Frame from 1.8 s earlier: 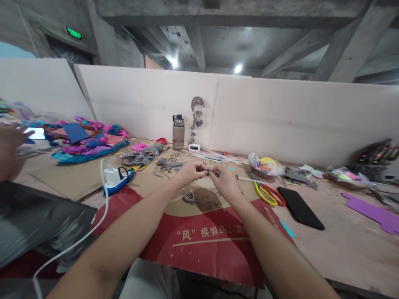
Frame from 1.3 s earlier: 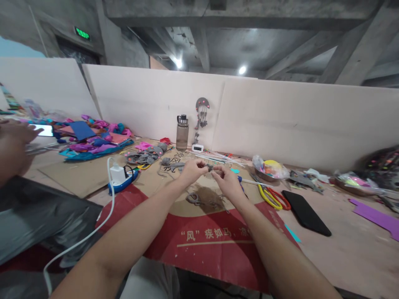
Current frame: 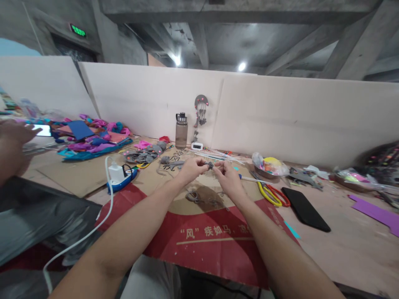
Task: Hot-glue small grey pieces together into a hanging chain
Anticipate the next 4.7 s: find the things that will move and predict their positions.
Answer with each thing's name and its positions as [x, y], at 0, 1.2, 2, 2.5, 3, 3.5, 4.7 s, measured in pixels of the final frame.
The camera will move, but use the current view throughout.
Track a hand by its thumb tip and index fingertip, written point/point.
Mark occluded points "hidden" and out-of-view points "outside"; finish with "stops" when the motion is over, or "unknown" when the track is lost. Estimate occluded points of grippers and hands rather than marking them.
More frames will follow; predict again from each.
small grey yarn piece: [211, 165] [200, 150] stops
blue hot glue gun: [240, 176] [229, 174] [221, 155] [218, 157] [218, 158] [219, 157] [227, 174]
left hand: [209, 167]/[208, 169] [200, 152]/[199, 154] [197, 151]/[196, 155] [199, 152]/[197, 156] [199, 152]/[197, 157] [199, 153]/[198, 157] [199, 154]/[200, 153]
right hand: [214, 168]/[215, 167] [229, 177]/[231, 177] [219, 165]/[218, 163] [217, 167]/[217, 162] [218, 167]/[219, 165] [217, 168]/[217, 162] [230, 172]/[236, 174]

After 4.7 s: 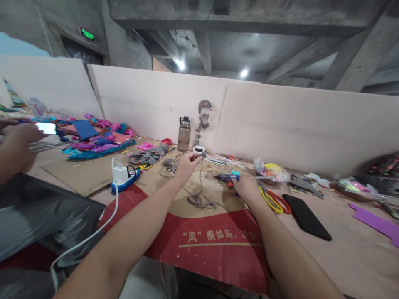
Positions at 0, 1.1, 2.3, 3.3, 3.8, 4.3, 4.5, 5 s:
small grey yarn piece: [203, 155] [218, 167] [216, 170] [220, 173] [216, 177] [215, 172] stops
left hand: [202, 158]/[203, 157] [217, 168]/[216, 171] [216, 172]/[215, 174] [219, 174]/[219, 174] [216, 178]/[215, 180] [215, 172]/[213, 172] stops
right hand: [232, 177]/[238, 179] [222, 169]/[222, 171] [219, 170]/[220, 169] [224, 170]/[223, 173] [219, 176]/[219, 176] [217, 172]/[218, 176] stops

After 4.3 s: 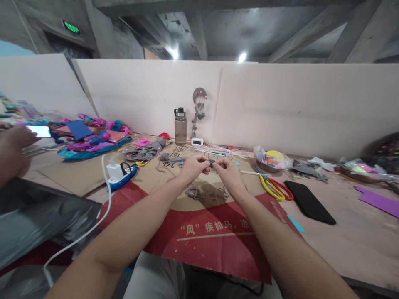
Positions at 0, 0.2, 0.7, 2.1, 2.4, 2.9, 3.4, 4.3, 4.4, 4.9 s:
small grey yarn piece: [211, 163] [212, 163] [213, 164] [210, 171] [203, 180] [197, 185] [197, 184] [224, 168] stops
left hand: [212, 163]/[210, 164] [212, 162]/[211, 164] [212, 163]/[211, 165] [200, 158]/[197, 164] [203, 156]/[196, 167] [199, 157]/[194, 168] unknown
right hand: [214, 163]/[215, 167] [215, 163]/[216, 167] [214, 163]/[217, 167] [212, 174]/[213, 176] [203, 182]/[205, 183] [198, 188]/[200, 187] [199, 185]/[201, 185] [224, 166]/[229, 173] [224, 165]/[229, 172] [225, 163]/[228, 170]

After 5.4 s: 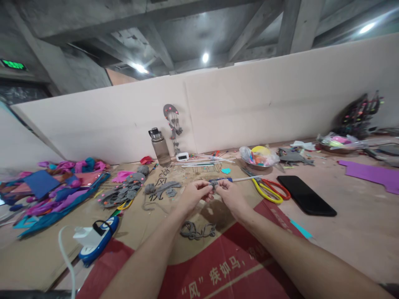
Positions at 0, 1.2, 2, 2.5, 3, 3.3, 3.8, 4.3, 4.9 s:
small grey yarn piece: [213, 184] [199, 180] [185, 174] [185, 174] [188, 174] [189, 172] [188, 171] [187, 175] [187, 175]
grey yarn cord: [196, 232] [196, 227] [194, 224] [194, 225] stops
scissors with yellow and red handles: [267, 188] [267, 188] [262, 187] [263, 176] [242, 182] [225, 187] [219, 187] stops
left hand: [213, 186]/[213, 189] [199, 179]/[198, 181] [186, 173]/[184, 173] stops
right hand: [214, 186]/[216, 189] [214, 187]/[212, 192] [261, 183]/[264, 180] [261, 178]/[273, 173] unknown

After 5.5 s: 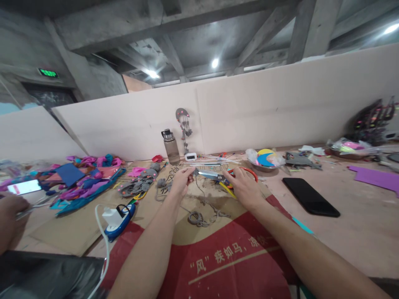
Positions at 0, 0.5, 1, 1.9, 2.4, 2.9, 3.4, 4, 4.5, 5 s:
small grey yarn piece: [196, 171] [197, 172] [197, 172] [197, 173] [195, 172] [202, 170] [217, 178] [202, 170] stops
scissors with yellow and red handles: [223, 180] [224, 181] [224, 180] [223, 183] [222, 184] [230, 175] [234, 177] [230, 179] [240, 178] [245, 177]
left hand: [196, 167]/[195, 171] [197, 168]/[195, 171] [197, 168]/[196, 172] [198, 170]/[196, 173] [196, 169]/[194, 172] [201, 170]/[199, 171] [214, 177]/[210, 177] [202, 173]/[200, 171] stops
right hand: [232, 182]/[224, 172] [232, 181]/[224, 173] [232, 184]/[224, 177] [230, 185]/[221, 178] [231, 187]/[222, 180] [223, 181]/[223, 170] [217, 183]/[220, 173] [220, 182]/[222, 173] [233, 174]/[234, 166] [247, 177]/[246, 171]

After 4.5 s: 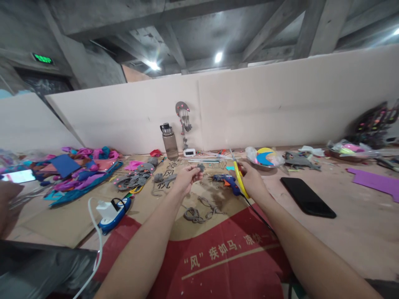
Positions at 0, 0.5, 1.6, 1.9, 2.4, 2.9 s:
small grey yarn piece: [201, 168] [200, 167] [200, 187] stops
scissors with yellow and red handles: [239, 176] [244, 175] [261, 186] stops
left hand: [202, 169]/[200, 170] [201, 170]/[199, 169] [198, 183]/[194, 187] [203, 174]/[200, 179] [217, 175]/[219, 176] [223, 180]/[221, 184]
right hand: [232, 171]/[233, 163] [246, 175]/[244, 169] [233, 176]/[231, 175] [218, 199]/[216, 199] [222, 178]/[222, 181] [222, 176]/[223, 181]

